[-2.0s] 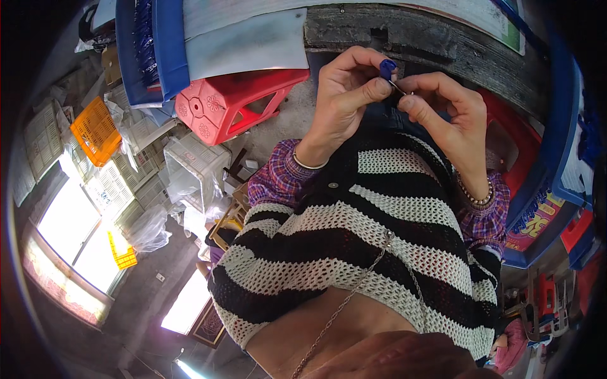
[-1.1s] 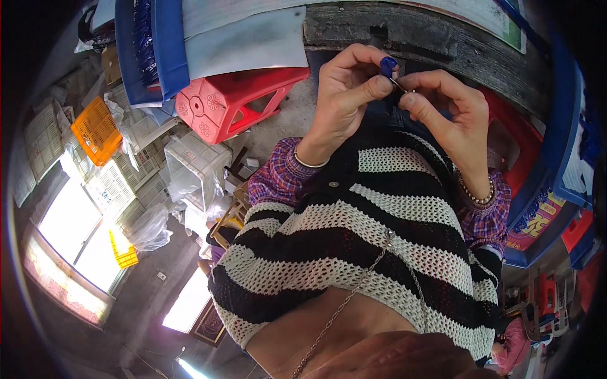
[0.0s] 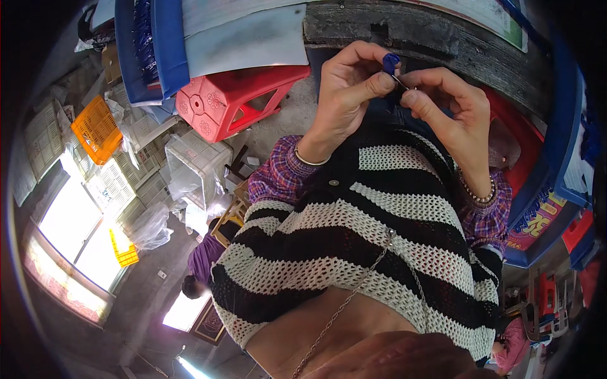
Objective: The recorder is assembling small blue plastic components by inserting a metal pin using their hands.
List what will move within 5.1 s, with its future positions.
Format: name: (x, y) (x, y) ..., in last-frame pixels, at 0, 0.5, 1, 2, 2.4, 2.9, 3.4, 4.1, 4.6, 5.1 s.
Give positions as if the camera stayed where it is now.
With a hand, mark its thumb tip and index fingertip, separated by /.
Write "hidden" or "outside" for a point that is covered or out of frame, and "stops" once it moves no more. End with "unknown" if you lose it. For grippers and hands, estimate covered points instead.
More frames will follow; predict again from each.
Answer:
thin metal pin with collar: (405, 86) (405, 86) (405, 85) (426, 76) (421, 80) (425, 80) (422, 85) (424, 81) (418, 80) (417, 80)
right hand: (410, 96)/(405, 82) (410, 96)/(406, 82) (411, 95)/(406, 81) (428, 87)/(417, 69) (422, 90)/(412, 72) (418, 96)/(414, 75) (422, 93)/(424, 72) (426, 89)/(421, 66) (422, 88)/(416, 67) (417, 88)/(414, 69)

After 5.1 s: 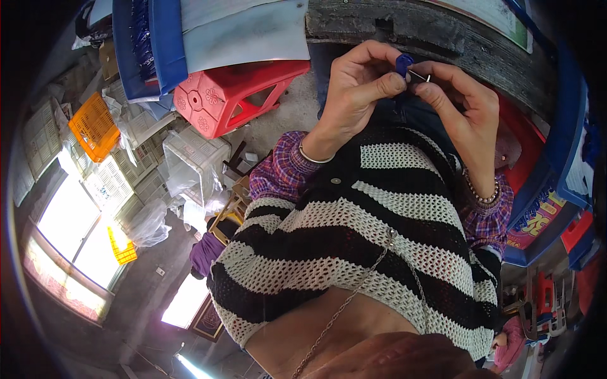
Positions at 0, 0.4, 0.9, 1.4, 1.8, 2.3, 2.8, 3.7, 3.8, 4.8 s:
thin metal pin with collar: (422, 78) (428, 77) (418, 87) (416, 88) (417, 87) (415, 87) stops
right hand: (422, 86)/(419, 67) (432, 87)/(429, 64) (422, 96)/(416, 78) stops

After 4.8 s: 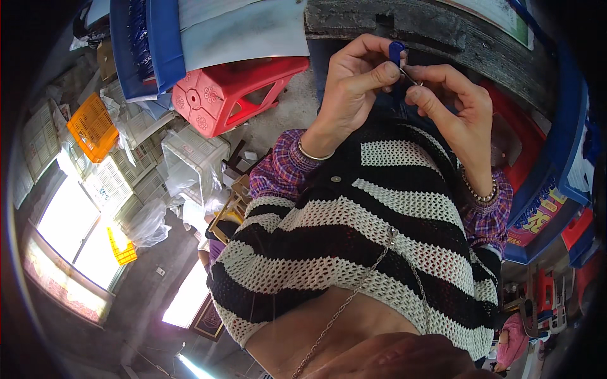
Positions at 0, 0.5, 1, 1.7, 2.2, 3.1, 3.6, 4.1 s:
small blue plastic component: (396, 52) (396, 52) (397, 52) (398, 52) (396, 52) (404, 62) (397, 60) (392, 70)
thin metal pin with collar: (413, 80) (413, 81) (413, 80) (414, 79) (417, 81) (435, 77) (419, 85) (412, 88)
left hand: (394, 70)/(393, 50) (395, 70)/(394, 51) (395, 69)/(395, 50) (396, 70)/(396, 50) (397, 69)/(395, 51) (405, 79)/(403, 60) (398, 78)/(395, 56) (397, 87)/(391, 67)
right hand: (414, 91)/(410, 73) (415, 92)/(411, 73) (415, 90)/(410, 74) (416, 91)/(411, 74) (424, 86)/(414, 69) (437, 86)/(437, 65) (422, 99)/(420, 77) (414, 102)/(417, 86)

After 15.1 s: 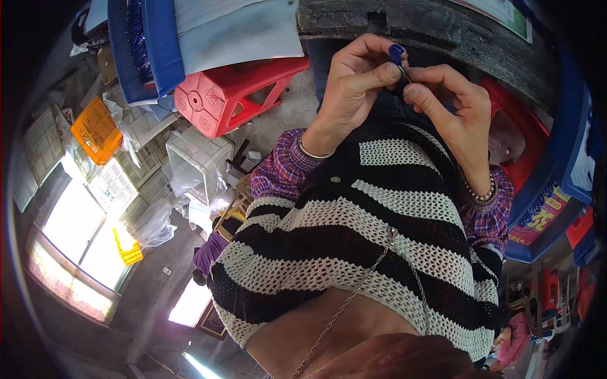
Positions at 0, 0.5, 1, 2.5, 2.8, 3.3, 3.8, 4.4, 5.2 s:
thin metal pin with collar: (407, 76) (406, 76) (407, 75) (410, 77) (414, 77) (441, 65) (431, 74) (430, 76) (412, 78)
right hand: (412, 90)/(410, 78) (411, 89)/(409, 78) (412, 89)/(410, 78) (418, 87)/(413, 77) (425, 83)/(414, 71) (440, 76)/(431, 58) (424, 86)/(421, 66) (424, 89)/(429, 62) (416, 91)/(412, 68)

